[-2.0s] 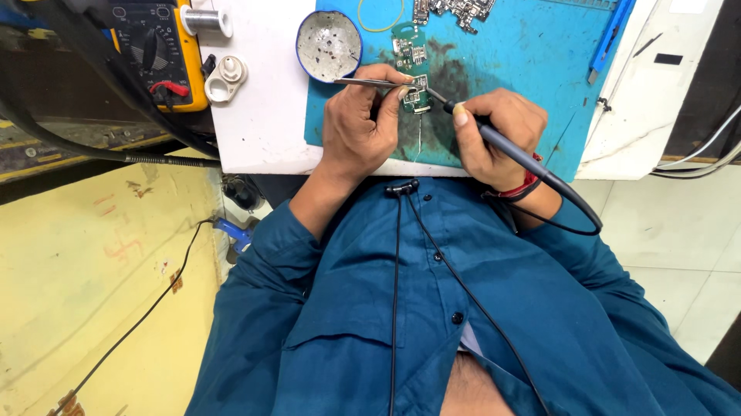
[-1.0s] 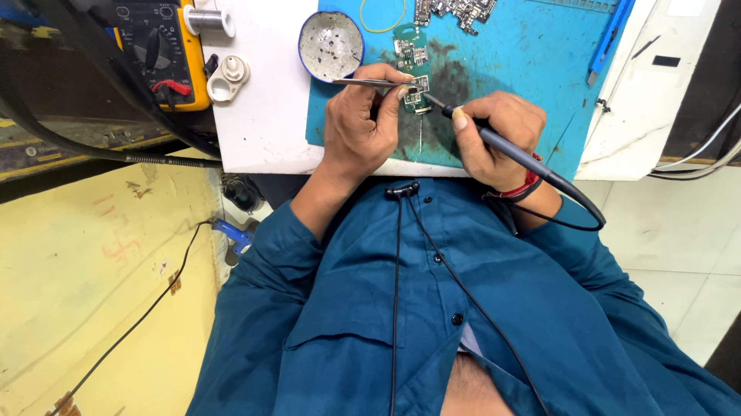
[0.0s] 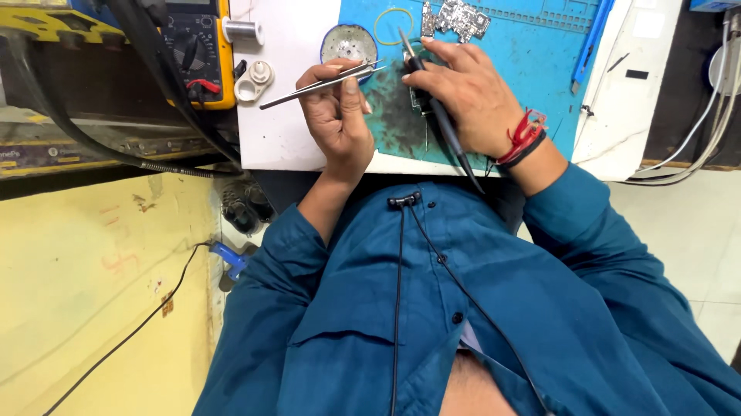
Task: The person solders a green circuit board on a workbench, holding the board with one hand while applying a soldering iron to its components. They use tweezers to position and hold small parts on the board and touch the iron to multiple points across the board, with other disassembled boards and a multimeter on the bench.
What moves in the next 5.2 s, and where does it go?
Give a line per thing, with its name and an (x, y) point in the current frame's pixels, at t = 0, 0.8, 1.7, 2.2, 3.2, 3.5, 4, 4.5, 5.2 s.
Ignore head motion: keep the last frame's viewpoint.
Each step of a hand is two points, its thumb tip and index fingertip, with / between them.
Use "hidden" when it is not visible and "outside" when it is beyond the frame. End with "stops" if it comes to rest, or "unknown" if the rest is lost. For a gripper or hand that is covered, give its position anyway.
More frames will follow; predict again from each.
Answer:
soldering iron: (440, 113) (495, 98) (493, 137) stops
metal tweezers: (321, 86) (355, 78) (369, 90) stops
green circuit board: (416, 81) (433, 73) (434, 79) stops
black circuit board: (455, 20) (521, 32) (509, 40) stops
left hand: (352, 82)/(336, 71) (388, 84)/(378, 70) (394, 94)/(389, 82) stops
right hand: (435, 101)/(410, 77) (465, 71)/(486, 42) (447, 108)/(451, 109) stops

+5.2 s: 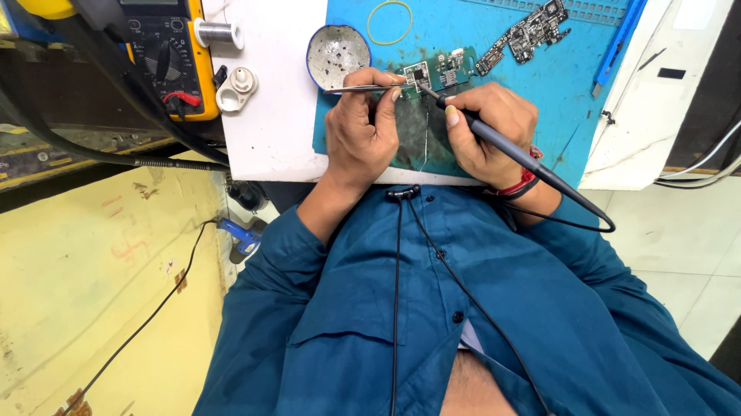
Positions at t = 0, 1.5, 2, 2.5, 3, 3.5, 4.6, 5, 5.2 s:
soldering iron: (498, 140) (496, 141) (495, 142) (492, 143) (489, 144) (488, 145) (485, 149) stops
right hand: (450, 105)/(455, 105) (448, 107)/(453, 104) (448, 109)/(453, 105) (447, 109)/(452, 106) (445, 111)/(451, 106) (444, 112)/(449, 107) (440, 116)/(444, 109) (442, 116)/(447, 108) (437, 119)/(443, 111)

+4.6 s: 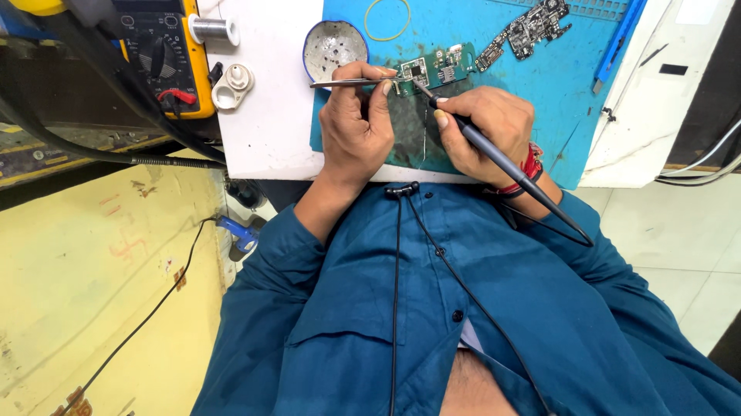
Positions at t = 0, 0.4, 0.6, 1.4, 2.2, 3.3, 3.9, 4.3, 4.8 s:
soldering iron: (484, 146) (484, 146) (480, 147) (481, 147) (478, 148) (481, 147) (463, 141) (460, 131) (491, 136)
green circuit board: (434, 69) (434, 69) (434, 69) (434, 68) (434, 69) (434, 68) (432, 67) (424, 52) (424, 53)
right hand: (438, 112)/(443, 105) (441, 112)/(445, 104) (436, 115)/(441, 108) (437, 113)/(443, 105) (433, 116)/(439, 108) (441, 114)/(446, 111) (430, 107)/(433, 88) (427, 103)/(439, 61) (444, 101)/(454, 90)

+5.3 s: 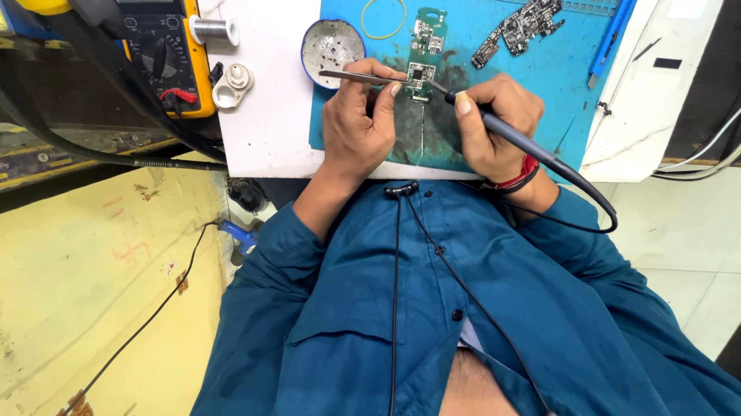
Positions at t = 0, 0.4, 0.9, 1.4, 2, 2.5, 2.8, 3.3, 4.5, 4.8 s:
soldering iron: (509, 134) (507, 138) (505, 137) (505, 137) (503, 137) (489, 128) (469, 119) (460, 106) (504, 132) (504, 133)
metal tweezers: (364, 77) (362, 77) (363, 77) (363, 78) (362, 80) (360, 78) (362, 78) (365, 80) (364, 93) (364, 93)
green circuit board: (425, 55) (426, 55) (428, 55) (428, 55) (425, 57) (425, 56) (425, 56) (409, 55) stops
yellow rubber band: (383, 17) (383, 17) (383, 17) (383, 17) (383, 17) (383, 17) (383, 17) (368, 21) stops
right hand: (461, 94)/(469, 103) (454, 98)/(462, 107) (453, 97)/(462, 105) (452, 98)/(462, 106) (451, 99)/(460, 107) (444, 89)/(454, 73) (433, 90)/(443, 64) (433, 91)/(446, 59) (459, 94)/(466, 99) (459, 94)/(466, 100)

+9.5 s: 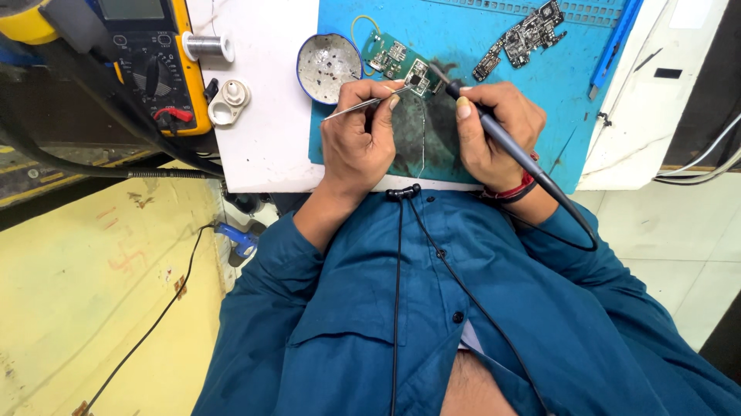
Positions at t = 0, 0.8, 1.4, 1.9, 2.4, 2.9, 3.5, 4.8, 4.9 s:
soldering iron: (502, 136) (452, 98) (505, 94) (503, 133) (502, 136) (504, 139) stops
metal tweezers: (364, 104) (328, 86) (348, 70) (362, 81) (363, 84) stops
small blue-rimmed bowl: (329, 68) (304, 43) (304, 45) (305, 51) stops
left hand: (390, 96)/(383, 92) (358, 79)/(346, 68) (383, 75)/(372, 60) (393, 80)/(385, 71) (393, 83)/(385, 74) stops
right hand: (461, 100)/(467, 94) (436, 76)/(435, 50) (479, 66)/(503, 32) (457, 99)/(462, 101) (457, 102)/(463, 106) (460, 105)/(465, 109) (461, 102)/(465, 108) (466, 105)/(471, 111) (466, 105)/(472, 111)

